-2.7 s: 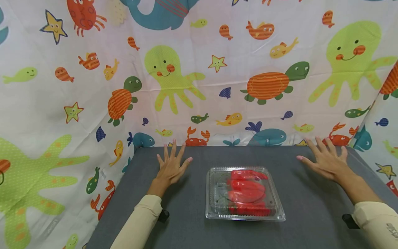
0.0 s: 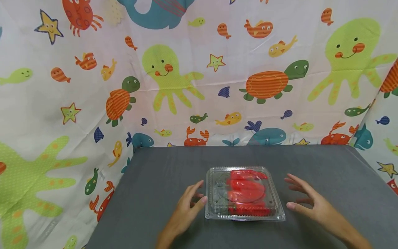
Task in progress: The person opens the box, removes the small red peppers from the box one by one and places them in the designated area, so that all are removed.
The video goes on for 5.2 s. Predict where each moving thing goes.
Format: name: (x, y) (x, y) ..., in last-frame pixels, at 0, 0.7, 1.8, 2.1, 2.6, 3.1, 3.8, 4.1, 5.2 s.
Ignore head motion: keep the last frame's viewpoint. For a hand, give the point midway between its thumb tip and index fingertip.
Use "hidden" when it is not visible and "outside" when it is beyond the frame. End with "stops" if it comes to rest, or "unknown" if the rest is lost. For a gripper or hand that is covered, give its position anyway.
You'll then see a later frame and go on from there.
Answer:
left hand: (206, 187) (212, 196) (212, 201) (211, 201) (210, 201) (209, 202) (209, 201) (209, 201) (208, 197)
right hand: (286, 185) (278, 196) (277, 202) stops

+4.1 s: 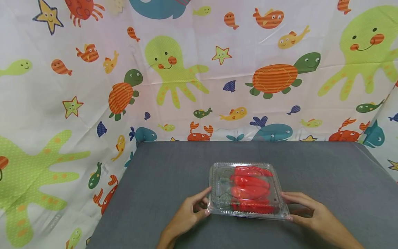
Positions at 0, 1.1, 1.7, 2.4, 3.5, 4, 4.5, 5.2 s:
clear plastic clamshell box: (248, 190) (246, 189) (247, 188) (246, 186) (244, 177) stops
right hand: (282, 203) (281, 201) (282, 193) (281, 177) (273, 159) (270, 159) (270, 162) (272, 165)

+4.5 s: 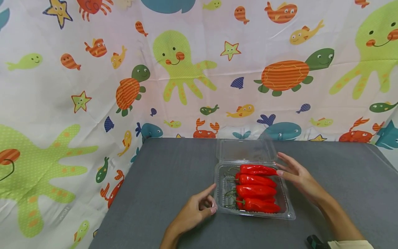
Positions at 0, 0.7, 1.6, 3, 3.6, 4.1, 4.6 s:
left hand: (218, 194) (219, 194) (220, 183) stops
right hand: (278, 162) (280, 164) (282, 167) (270, 180) (263, 192) (260, 197) (259, 200)

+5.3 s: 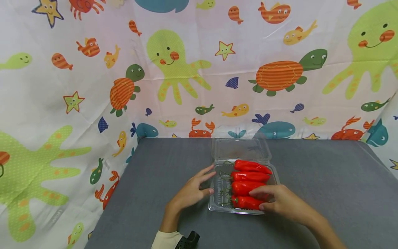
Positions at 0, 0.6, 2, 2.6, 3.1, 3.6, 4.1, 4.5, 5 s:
small red pepper: (251, 203) (251, 203) (262, 181) (272, 170) (281, 165) (287, 164) (288, 165) (289, 168) (289, 172)
right hand: (255, 202) (257, 202) (267, 178) (278, 167) (288, 163) (294, 161) (294, 162) (294, 165) (295, 168)

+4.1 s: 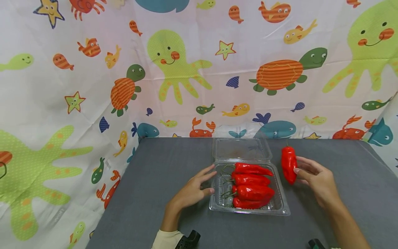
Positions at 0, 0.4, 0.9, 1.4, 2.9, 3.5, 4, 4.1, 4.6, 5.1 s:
right hand: (295, 161) (295, 164) (295, 168) (296, 169) (294, 159) (276, 167) (267, 175) (266, 177) (260, 184) (258, 186)

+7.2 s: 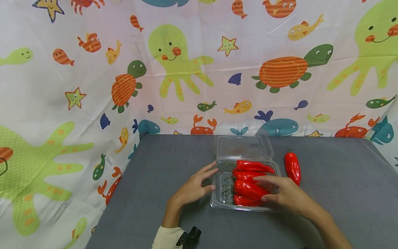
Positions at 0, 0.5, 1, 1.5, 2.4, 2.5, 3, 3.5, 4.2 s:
small red pepper: (252, 190) (252, 188) (258, 181) (267, 175) (291, 162) (295, 160) (306, 157) (311, 160) (313, 166)
right hand: (257, 188) (259, 187) (264, 181) (272, 176) (297, 161) (300, 160) (310, 159) (314, 161) (316, 167)

